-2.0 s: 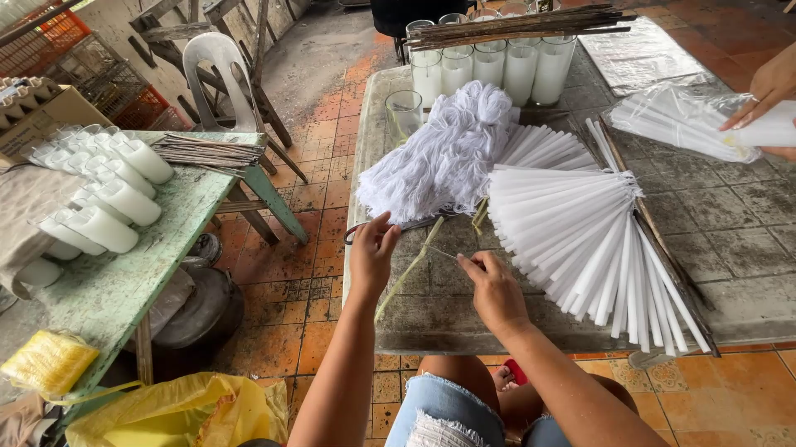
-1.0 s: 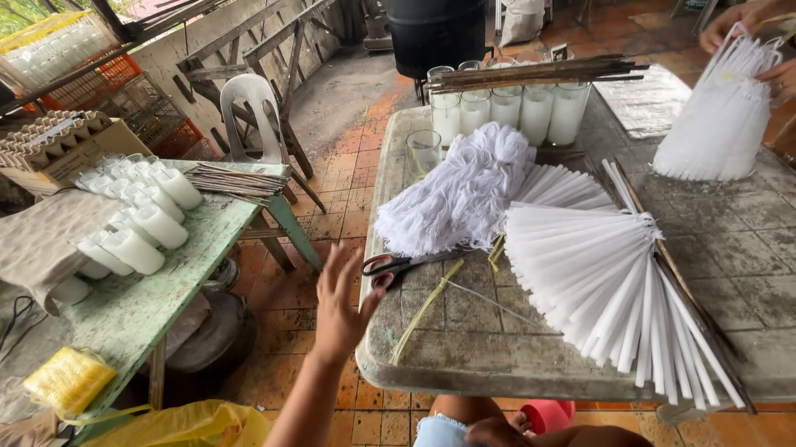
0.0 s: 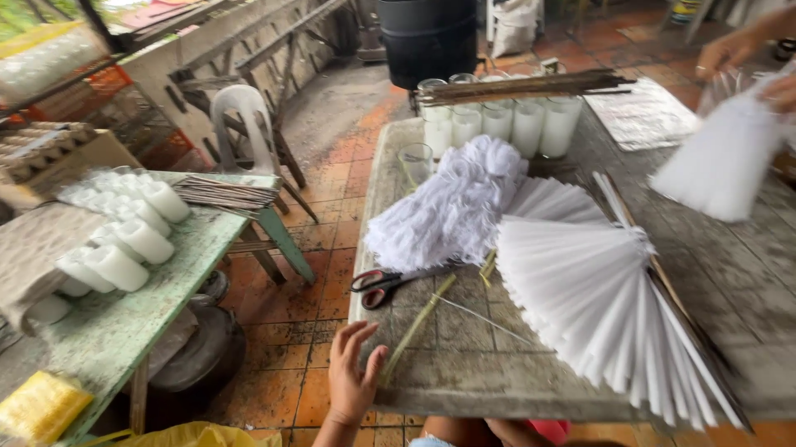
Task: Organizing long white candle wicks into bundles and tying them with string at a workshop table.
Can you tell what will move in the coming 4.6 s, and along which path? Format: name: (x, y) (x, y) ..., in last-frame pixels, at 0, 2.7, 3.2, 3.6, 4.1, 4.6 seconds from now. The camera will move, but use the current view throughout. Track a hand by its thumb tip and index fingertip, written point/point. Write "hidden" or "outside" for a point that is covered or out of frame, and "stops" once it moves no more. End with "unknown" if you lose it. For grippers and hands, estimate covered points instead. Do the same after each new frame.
long wooden stick: hidden hidden hidden hidden (787, 288) (743, 295)
small bunch of white taper candles: hidden hidden hidden hidden (732, 347) (629, 325)
large fan of white taper candles: (585, 298) (575, 285) (567, 265) (569, 241) (575, 244) (571, 258)
left hand: (382, 347)/(376, 326) (651, 390)/(652, 387) (564, 340)/(598, 331) (559, 298)/(584, 293) (590, 334)/(616, 308) (538, 265)/(540, 247)

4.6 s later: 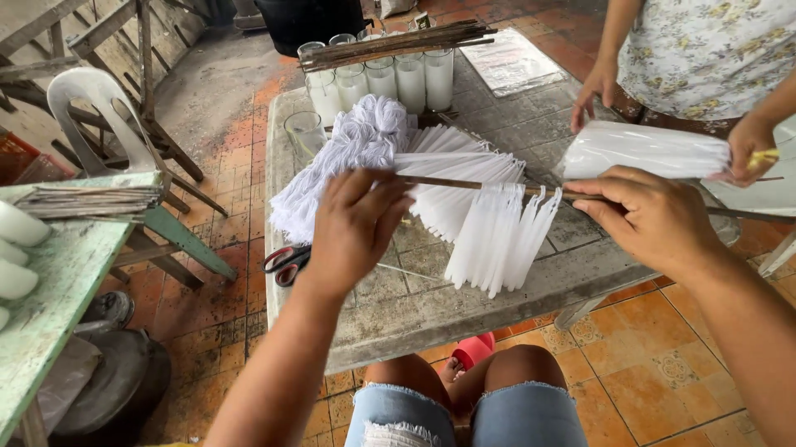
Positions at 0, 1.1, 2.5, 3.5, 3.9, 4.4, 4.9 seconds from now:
thin metal threading needle: (408, 273) (408, 273) (308, 229) (345, 215) (364, 206) (346, 188) (351, 184)
yellow plastic string: (342, 274) (342, 274) (266, 327) (319, 312) (370, 291) (339, 283) (347, 268)
long wooden stick: (572, 195) (559, 194) (515, 199) (515, 198) (501, 224) (683, 217) (540, 138)
small bunch of white taper candles: (500, 238) (464, 244) (414, 254) (403, 258) (390, 262) (340, 264) (352, 259)
left hand: (410, 199)/(411, 183) (352, 185)/(334, 210) (275, 239)/(278, 234) (327, 222)/(329, 214) (338, 230)/(341, 224) (302, 223)/(305, 216) (298, 232)/(301, 217)
right hand: (579, 203)/(570, 183) (594, 204)/(601, 194) (527, 204)/(530, 197) (509, 203)/(511, 195) (519, 236)/(500, 208) (683, 218)/(698, 200) (597, 221)/(588, 184)

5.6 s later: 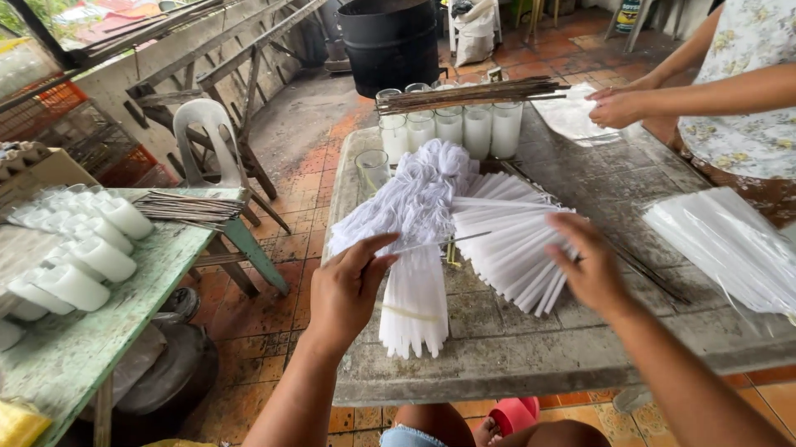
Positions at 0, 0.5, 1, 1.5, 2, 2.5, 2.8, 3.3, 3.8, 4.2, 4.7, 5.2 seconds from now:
thin metal threading needle: (438, 243) (510, 272) (509, 258) (478, 261) (527, 291) (599, 329) (495, 318) (399, 309) (400, 326) (400, 343) (400, 367) (400, 367)
yellow plastic string: (408, 313) (438, 317) (425, 271) (430, 267) (451, 248) (517, 264) (528, 269) (529, 266) (535, 273) (550, 248) (502, 219) (487, 222)
small bunch of white taper candles: (414, 300) (495, 321) (489, 310) (465, 303) (478, 319) (480, 316) (478, 319) (478, 319) (476, 319) (485, 313) (482, 321) (477, 321)
left hand: (392, 254)/(396, 232) (469, 250)/(476, 224) (425, 205)/(429, 195) (585, 300)/(577, 306) (658, 362)/(680, 364) outside outside (400, 353)/(409, 345) (446, 223)/(458, 236) (450, 202)/(458, 195) (522, 209)/(513, 195) (501, 204)/(492, 189)
right hand: (545, 246)/(544, 219) (465, 255)/(461, 252) (477, 240)/(465, 241) (481, 251)/(470, 250) (473, 243)/(468, 221) (473, 240)/(463, 232) (467, 242)/(459, 231) (469, 233)/(464, 224) (468, 242)/(462, 230) (530, 220)/(492, 207) (489, 228)/(481, 221) (481, 230)/(478, 225)

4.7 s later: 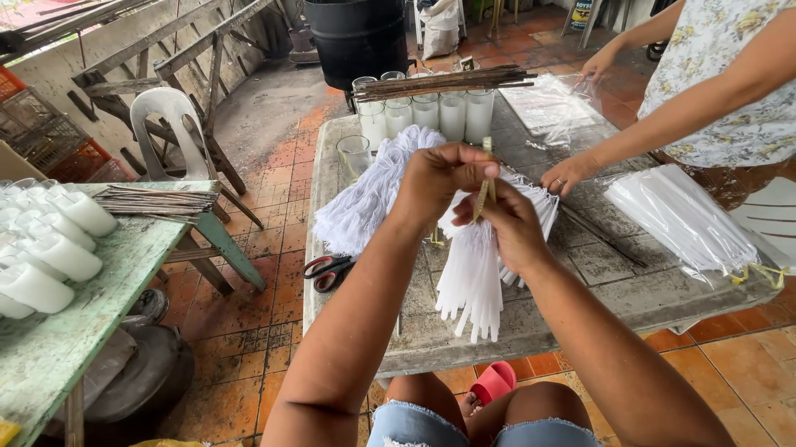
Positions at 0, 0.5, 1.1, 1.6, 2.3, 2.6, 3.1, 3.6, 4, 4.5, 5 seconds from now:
yellow plastic string: (486, 186) (474, 187) (471, 197) (505, 159) (516, 168) (506, 172) (510, 164) (510, 165) (526, 178) (487, 182) (493, 183)
left hand: (505, 174)/(496, 163) (487, 168)/(479, 156) (487, 165)/(481, 155) (513, 183)/(506, 161) (511, 183)/(505, 180) (507, 176)/(504, 173) (507, 174)/(500, 183) (508, 167)/(508, 167) (521, 180)/(527, 173) (479, 179)/(482, 182) (487, 186)/(487, 183)
right hand: (474, 196)/(466, 191) (468, 197)/(465, 193) (479, 186)/(468, 183) (490, 162)/(496, 159) (500, 168)/(506, 160) (508, 165)/(513, 162) (515, 180)/(514, 159) (516, 162)/(519, 157) (514, 181)/(506, 193) (488, 186)/(492, 182) (498, 187)/(497, 185)

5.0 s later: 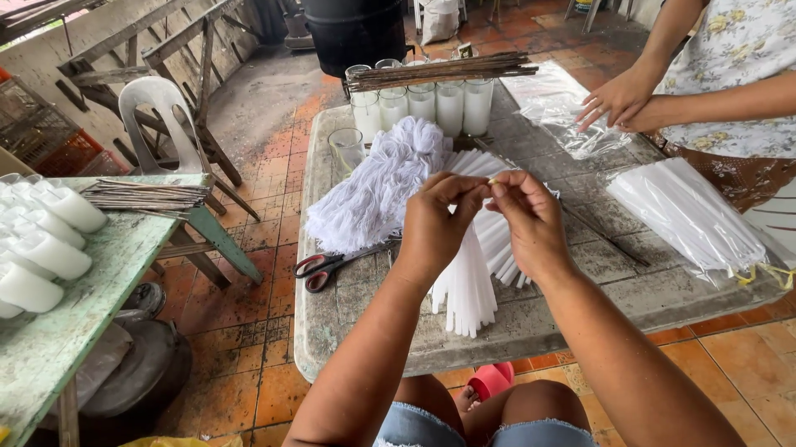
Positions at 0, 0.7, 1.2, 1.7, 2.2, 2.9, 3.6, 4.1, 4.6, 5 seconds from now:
yellow plastic string: (490, 183) (479, 188) (475, 195) (494, 202) (496, 180) (558, 188) (642, 43) (616, 125) (594, 193) (577, 152)
small bunch of white taper candles: (464, 279) (463, 279) (462, 286) (472, 300) (469, 284) (518, 312) (611, 202) (549, 132) (552, 167) (628, 96)
left hand: (484, 187)/(484, 183) (473, 185)/(476, 186) (478, 192)/(472, 191) (496, 201)/(491, 202) (499, 168)/(495, 169) (567, 173)/(563, 175) (408, 308)/(413, 307) (391, 331)/(395, 329) (389, 328)/(394, 326) (369, 325)/(378, 322)
right hand: (496, 186)/(495, 184) (484, 185)/(483, 180) (482, 178)/(485, 181) (492, 175)/(495, 182) (472, 209)/(474, 202) (545, 224)/(534, 210) (626, 24)/(650, 22) (600, 104)/(604, 97) (602, 221)/(612, 212) (407, 290)/(404, 284)

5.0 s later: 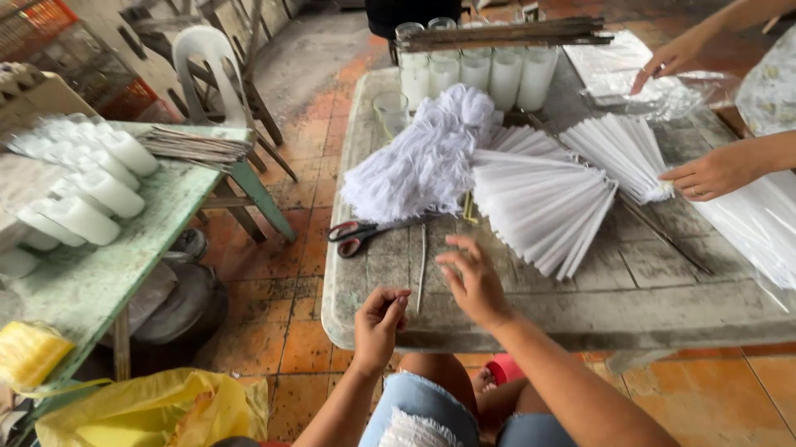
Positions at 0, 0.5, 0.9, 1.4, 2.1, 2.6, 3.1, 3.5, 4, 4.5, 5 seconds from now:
thin metal threading needle: (422, 267) (422, 260) (443, 230) (453, 233) (454, 245) (454, 245) (454, 245) (454, 245) (454, 245) (457, 240) (452, 232)
yellow plastic string: (680, 133) outside outside outside outside outside outside outside hidden hidden hidden
yellow plastic string: hidden hidden (388, 115) (385, 123) (368, 79) (470, 313) (452, 293) (386, 288) (357, 322) (417, 256) (415, 237)
left hand: (401, 297)/(410, 295) (381, 263)/(387, 260) (356, 149)/(359, 154) (387, 113)/(374, 101) (350, 67)/(355, 68) (468, 316)/(460, 258) (444, 305)/(434, 310) (397, 298)/(405, 261) (435, 293)/(435, 293) (423, 252)/(422, 257) (418, 233)/(417, 239)
right hand: (443, 266)/(440, 261) (420, 306)/(404, 283) (426, 282)/(434, 259) (439, 276)/(445, 260) (446, 263)/(450, 243) (438, 311)/(434, 305) (468, 299)/(466, 293) (439, 315)/(436, 309) (441, 292)/(440, 296) (475, 256)/(479, 256) (470, 256)/(463, 245)

